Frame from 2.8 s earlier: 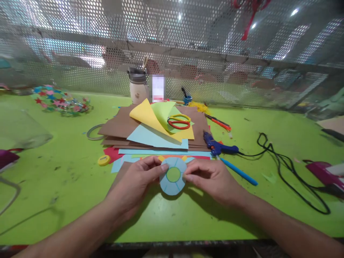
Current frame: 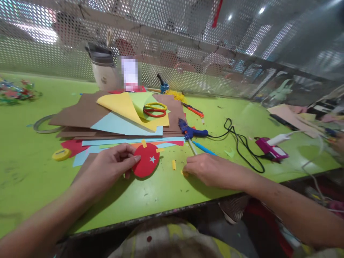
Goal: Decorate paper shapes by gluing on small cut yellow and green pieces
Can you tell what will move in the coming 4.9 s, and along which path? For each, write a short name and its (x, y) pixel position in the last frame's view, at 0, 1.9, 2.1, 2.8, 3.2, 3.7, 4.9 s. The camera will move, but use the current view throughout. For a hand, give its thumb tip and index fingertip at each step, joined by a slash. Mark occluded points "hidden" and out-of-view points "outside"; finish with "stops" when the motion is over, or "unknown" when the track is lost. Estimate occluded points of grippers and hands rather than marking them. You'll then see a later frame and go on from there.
round paper cutout, red on one side and blue on the other: (146, 160) (150, 170) (147, 176) stops
small yellow paper strip: (184, 172) (184, 156) (185, 156) (186, 151) (175, 158) (145, 166) (148, 165)
small yellow paper strip: (174, 165) (174, 165) (174, 164) (173, 159) (132, 160) (117, 167) (38, 186)
brown cardboard strip: (85, 167) (85, 167) (85, 167) (114, 168) (136, 167) (130, 168) (80, 180)
left hand: (145, 158)/(138, 160) (153, 164)/(149, 165) (176, 171)/(172, 172) (169, 154)/(170, 164) (130, 155)/(130, 164) (110, 168)/(109, 175) (39, 192)/(10, 203)
right hand: (195, 170)/(186, 178) (185, 154)/(183, 160) (186, 156)/(183, 159) (186, 153)/(185, 155) (178, 159)/(177, 161) (153, 165)/(152, 171) (153, 166)/(153, 171)

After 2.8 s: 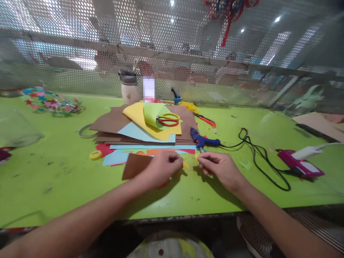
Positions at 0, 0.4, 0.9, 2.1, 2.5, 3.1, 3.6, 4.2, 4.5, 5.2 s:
small yellow paper strip: (197, 156) (189, 162) (163, 167) (165, 166) (163, 165) (133, 152) (135, 148) (136, 140) (135, 136) (136, 145)
small yellow paper strip: (185, 165) (148, 163) (136, 168) (83, 176) (93, 177) (86, 190) (91, 188) (88, 191) (112, 160) (120, 162)
brown cardboard strip: (137, 166) (153, 168) (149, 170) (109, 176) (118, 175) (114, 187) (116, 189) (113, 194) (128, 164) (127, 159)
left hand: (181, 159)/(182, 170) (147, 158)/(147, 166) (131, 168)/(130, 174) (83, 181)/(67, 186) (91, 183)/(79, 190) (87, 194)/(71, 205) (87, 196)/(75, 201) (85, 197)/(71, 201) (112, 166)/(103, 169) (117, 163)/(111, 169)
right hand: (197, 159)/(196, 162) (189, 165)/(189, 167) (166, 169)/(166, 174) (167, 170)/(167, 174) (166, 169)/(166, 171) (133, 148)/(132, 151) (134, 143)/(135, 142) (135, 135)/(136, 135) (135, 132)/(136, 132) (136, 142)/(136, 142)

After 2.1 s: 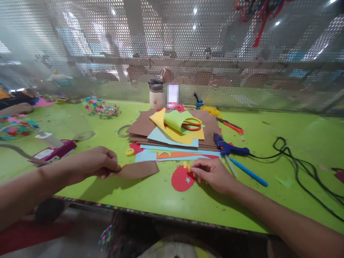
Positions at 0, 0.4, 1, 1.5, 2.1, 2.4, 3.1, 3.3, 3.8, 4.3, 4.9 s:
small yellow paper strip: (189, 168) (188, 166) (161, 151) (163, 147) (163, 140) (163, 136) (163, 145) (163, 144) (164, 148) (163, 150) (167, 152)
small yellow paper strip: (123, 166) (130, 169) (124, 178) (127, 177) (125, 179) (142, 156) (147, 158) (153, 157) (155, 152) hidden hidden
brown cardboard strip: (139, 170) (146, 170) (143, 180) (146, 182) (142, 186) (154, 161) (153, 157) (157, 158) (153, 158) hidden hidden
left hand: (123, 170)/(113, 172) (129, 173)/(120, 177) (126, 182)/(116, 188) (125, 183)/(117, 185) (124, 184)/(115, 185) (142, 161)/(136, 163) (146, 159)/(141, 163) (151, 158)/(149, 156) (151, 154)/(147, 156) (163, 148)/(163, 150) (169, 153)/(163, 154)
right hand: (191, 171)/(191, 176) (190, 170)/(190, 172) (160, 147)/(159, 150) (161, 143)/(161, 142) (162, 136)/(162, 135) (162, 133)/(163, 133) (162, 142)/(162, 142) (161, 142)/(162, 141) (162, 145)/(161, 145) (160, 152)/(164, 155) (167, 156)/(170, 154)

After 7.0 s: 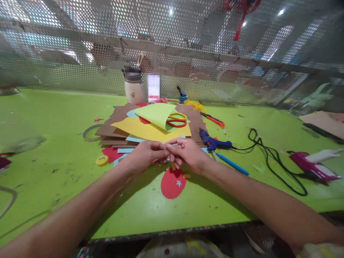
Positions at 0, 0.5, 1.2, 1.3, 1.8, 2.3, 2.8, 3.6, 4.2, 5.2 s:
left hand: (174, 154)/(169, 158) (170, 152)/(167, 153) (171, 150)/(166, 153) (170, 149)/(166, 151) (171, 148)/(167, 151) (170, 148)/(166, 151) (168, 146)/(166, 150) (171, 150)/(166, 152) (168, 145)/(165, 149) (169, 154)/(167, 157)
right hand: (165, 144)/(166, 148) (168, 143)/(170, 151) (170, 144)/(174, 150) (173, 138)/(175, 148) (169, 150)/(174, 153) (173, 143)/(174, 148) (171, 149)/(171, 151) (170, 147)/(172, 151) (170, 146)/(173, 151) (170, 154)/(172, 156)

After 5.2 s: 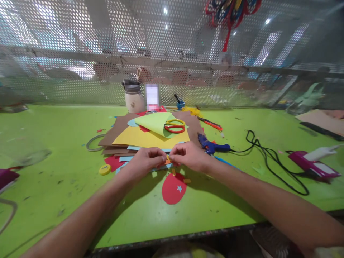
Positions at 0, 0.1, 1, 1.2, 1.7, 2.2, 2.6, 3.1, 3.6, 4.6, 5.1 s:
round paper cutout, red on one side and blue on the other: (174, 188) (174, 188) (174, 188) (174, 188) (175, 188) (175, 186) (175, 187) (175, 186) (174, 185) (176, 171) (167, 150)
small yellow paper strip: (168, 157) (168, 157) (168, 155) (174, 153) (187, 159) (186, 164) (179, 170) (181, 165) (178, 164) (175, 155) (178, 153)
left hand: (169, 160)/(167, 162) (169, 159)/(167, 162) (171, 156)/(167, 161) (170, 156)/(166, 160) (176, 189)/(164, 187) (176, 193)/(166, 185) (175, 197)/(166, 188) (175, 196)/(167, 187) (174, 194)/(168, 185) (176, 168)/(174, 174) (170, 147)/(164, 154)
right hand: (170, 159)/(172, 162) (170, 159)/(171, 162) (169, 159)/(172, 161) (174, 157)/(177, 159) (187, 163)/(189, 164) (189, 166)/(189, 168) (185, 172)/(184, 175) (178, 168)/(181, 170) (173, 164)/(173, 163) (178, 160)/(178, 160) (178, 150)/(182, 152)

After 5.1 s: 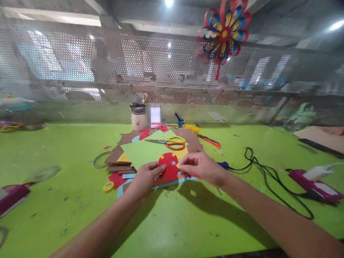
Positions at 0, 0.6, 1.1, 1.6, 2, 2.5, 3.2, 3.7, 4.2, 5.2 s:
small yellow paper strip: (179, 171) (171, 174) (171, 173) (173, 173) (173, 174) (173, 175) (173, 176) (172, 174) (172, 175) (174, 176)
left hand: (171, 165)/(166, 171) (169, 167)/(165, 172) (170, 168)/(165, 168) (172, 171)/(169, 170) (173, 172)/(171, 170) (174, 173)/(173, 171) (174, 174)/(172, 169) (174, 173)/(171, 169) (175, 174)/(172, 170) (170, 170)/(169, 175)
right hand: (179, 167)/(183, 169) (171, 177)/(173, 178) (171, 176)/(174, 178) (171, 176)/(176, 178) (171, 175)/(177, 178) (170, 177)/(178, 180) (173, 172)/(177, 180) (169, 177)/(176, 179) (171, 178)/(177, 181) (172, 175)/(176, 179)

